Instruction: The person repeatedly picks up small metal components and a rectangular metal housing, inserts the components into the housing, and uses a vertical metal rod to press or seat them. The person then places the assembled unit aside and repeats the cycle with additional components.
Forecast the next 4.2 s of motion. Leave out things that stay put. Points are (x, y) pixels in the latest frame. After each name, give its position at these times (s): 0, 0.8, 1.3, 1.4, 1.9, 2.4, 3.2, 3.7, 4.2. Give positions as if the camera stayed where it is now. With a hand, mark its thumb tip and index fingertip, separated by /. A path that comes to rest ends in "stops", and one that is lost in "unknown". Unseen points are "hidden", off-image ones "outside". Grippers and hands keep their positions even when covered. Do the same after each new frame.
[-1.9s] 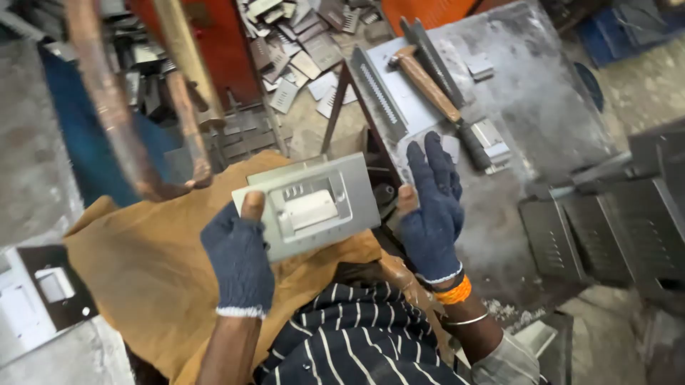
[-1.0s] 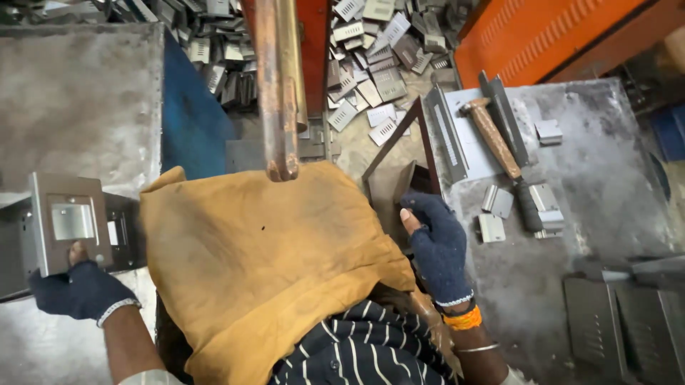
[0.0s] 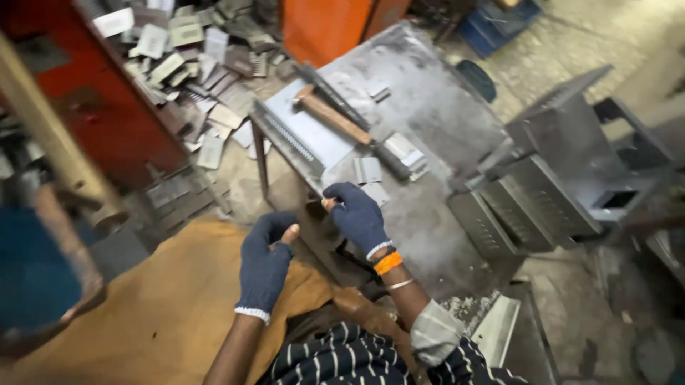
metal housing with rectangular window: (578, 150) (570, 155) (556, 138) (547, 132) (514, 98) (535, 93) stops
metal housing with rectangular window: (589, 166) (581, 169) (567, 153) (558, 149) (526, 110) (544, 104) stops
stack of louvered metal housings: (519, 209) (502, 213) (494, 202) (488, 198) (468, 160) (495, 147) stops
bunch of small metal brackets: (406, 154) (406, 154) (406, 154) (406, 154) (406, 154) (405, 146) (404, 132) (398, 135) (378, 174)
left hand: (294, 228)/(291, 222) (377, 221)/(375, 217) (423, 217)/(423, 214) (427, 222)/(426, 219) (411, 219)/(410, 217) (382, 208)/(382, 205) (370, 200)/(372, 198) (364, 196)/(367, 196) (367, 201)/(359, 187)
right hand: (328, 203)/(328, 195) (529, 257)/(512, 258) (544, 230)/(529, 214) (539, 225)/(527, 208) (507, 188)/(497, 178) (383, 141)/(389, 115) (404, 138)/(392, 117) (400, 145)/(393, 127) (364, 201)/(364, 170)

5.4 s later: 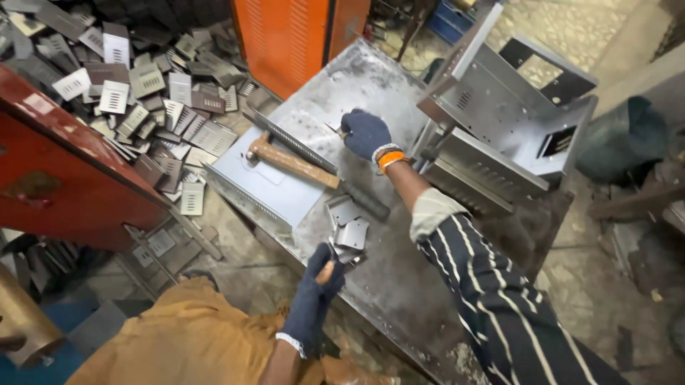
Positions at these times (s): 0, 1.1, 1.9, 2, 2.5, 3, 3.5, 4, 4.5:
metal housing with rectangular window: (503, 107) (503, 107) (464, 62) (449, 55) (421, 42) (405, 52) (410, 168) outside outside
metal housing with rectangular window: (516, 120) (516, 120) (476, 76) (463, 68) (428, 75) stops
stack of louvered metal housings: (471, 182) (471, 182) (431, 149) (420, 143) (397, 137) stops
left hand: (328, 264)/(325, 246) (313, 260)/(309, 244) (368, 264)/(359, 242) (366, 264)/(357, 242) (355, 266)/(348, 245) (333, 289)/(330, 268) (346, 376)/(296, 313) outside outside
right hand: (339, 140)/(342, 133) (429, 223)/(440, 226) (426, 188)/(465, 155) (421, 182)/(455, 154) (479, 134)/(494, 106) (469, 82)/(463, 72) (419, 208)/(369, 178) outside outside

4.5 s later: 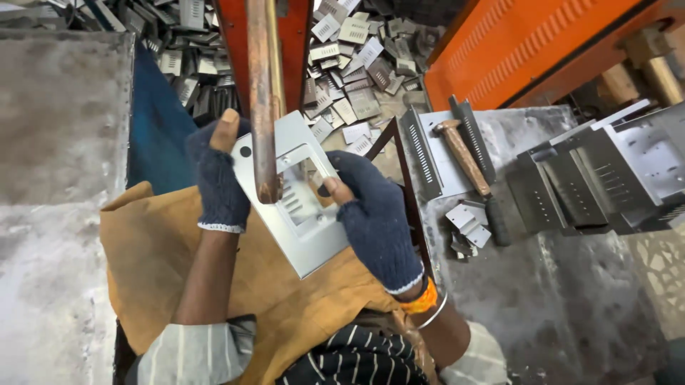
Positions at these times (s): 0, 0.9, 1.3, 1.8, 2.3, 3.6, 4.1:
metal housing with rectangular window: (294, 195) (279, 198) (293, 194) (296, 193) (286, 209) (302, 219) (306, 218)
small bent metal bracket: hidden hidden hidden (454, 176) (292, 204) (290, 209) (293, 209)
left hand: (229, 116)/(252, 137) (282, 167)/(252, 132) (282, 188)/(254, 135) (234, 138)/(231, 133) (235, 131)/(245, 134) (252, 155)/(248, 149) (257, 156)/(247, 146)
right hand: (327, 182)/(326, 160) (462, 196)/(470, 186) (476, 207)/(478, 202) (461, 181)/(460, 176) (308, 201)/(290, 180) (290, 222)/(279, 214) (289, 226)/(278, 207)

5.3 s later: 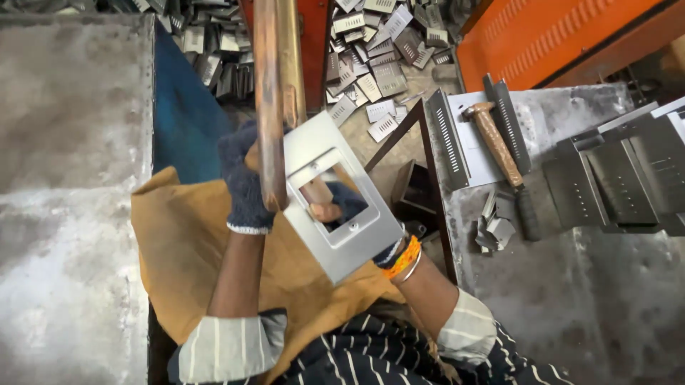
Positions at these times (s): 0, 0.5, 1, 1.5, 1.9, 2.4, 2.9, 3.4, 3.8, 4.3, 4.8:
metal housing with rectangular window: (332, 198) (322, 176) (276, 160) (280, 164) (280, 161) (310, 180) (317, 298) outside (14, 293) hidden hidden
metal housing with rectangular window: (666, 160) (666, 160) (666, 160) (666, 160) (666, 160) (666, 160) (666, 160) (666, 160) (666, 160) (666, 160) outside
small bent metal bracket: (317, 192) (317, 177) hidden hidden hidden (317, 175) (323, 288) outside (83, 266) hidden hidden
left hand: (276, 138)/(262, 135) (235, 141)/(237, 141) (186, 121)/(205, 156) (195, 129)/(204, 163) (197, 127)/(214, 156) (235, 146)/(245, 168) (225, 244)/(272, 257) outside (111, 298)/(98, 294) (343, 225)/(344, 227) (419, 196)/(425, 193)
right hand: (317, 209)/(305, 193) (394, 185)/(370, 173) (330, 154)/(328, 152) (330, 159)/(326, 155) (337, 159)/(329, 160) (362, 169)/(355, 160) (370, 238)/(364, 236) (243, 273)/(242, 241) (300, 262)/(299, 252) (415, 200)/(420, 192) (651, 164)/outside

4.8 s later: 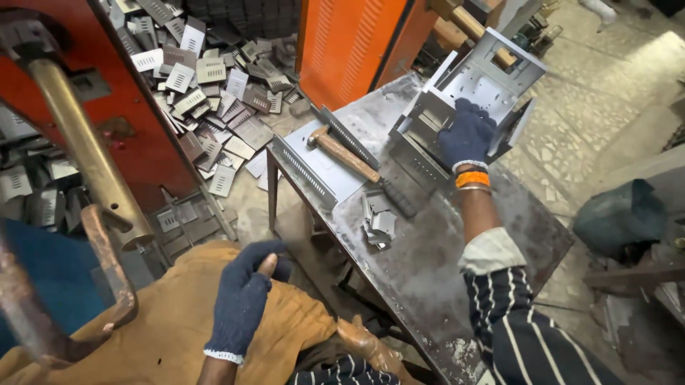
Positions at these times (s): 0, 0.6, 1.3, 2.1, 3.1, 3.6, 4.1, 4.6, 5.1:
metal housing with rectangular window: (476, 94) (418, 182) outside (50, 363) (119, 303) (116, 326) outside (82, 368) (83, 367)
small bent metal bracket: hidden hidden hidden hidden hidden (232, 254) (116, 357) (133, 331) (138, 327)
left hand: (273, 261)/(281, 252) (284, 263)/(298, 253) outside/(152, 379) (14, 282)/(33, 292) (148, 218)/(158, 218) (33, 269)/(50, 260) (37, 288)/(61, 277) (56, 288)/(53, 287) (41, 293)/(60, 299)
right hand: (447, 130)/(457, 107) (440, 124)/(444, 139) (336, 241)/(302, 242) (214, 344)/(210, 327) (389, 209)/(393, 204) (243, 267)/(225, 248) (121, 347)/(113, 302) (140, 353)/(137, 343) (141, 349)/(138, 339)

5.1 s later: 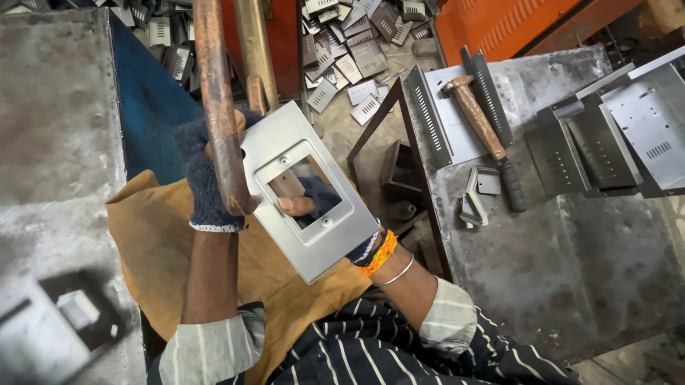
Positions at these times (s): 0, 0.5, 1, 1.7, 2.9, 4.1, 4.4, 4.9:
metal housing with rectangular window: (304, 192) (304, 193) (305, 193) (312, 171) (268, 150) (287, 230) (292, 263) (61, 264)
small bent metal bracket: (287, 187) (286, 187) (288, 189) (296, 171) (275, 156) (286, 238) (286, 271) (78, 265)
left hand: (230, 124)/(238, 135) (233, 137)/(221, 128) (241, 141)/(220, 133) (245, 129)/(228, 120) (159, 117)/(188, 131) (186, 224)/(216, 191) (218, 208)/(244, 200) outside/(5, 290)
right hand: (288, 205)/(281, 197) (281, 205)/(269, 197) (283, 206)/(273, 201) (294, 192)/(283, 186) (311, 163)/(314, 147) (352, 201)/(341, 206) (353, 257)/(337, 243) (214, 286)/(221, 223)

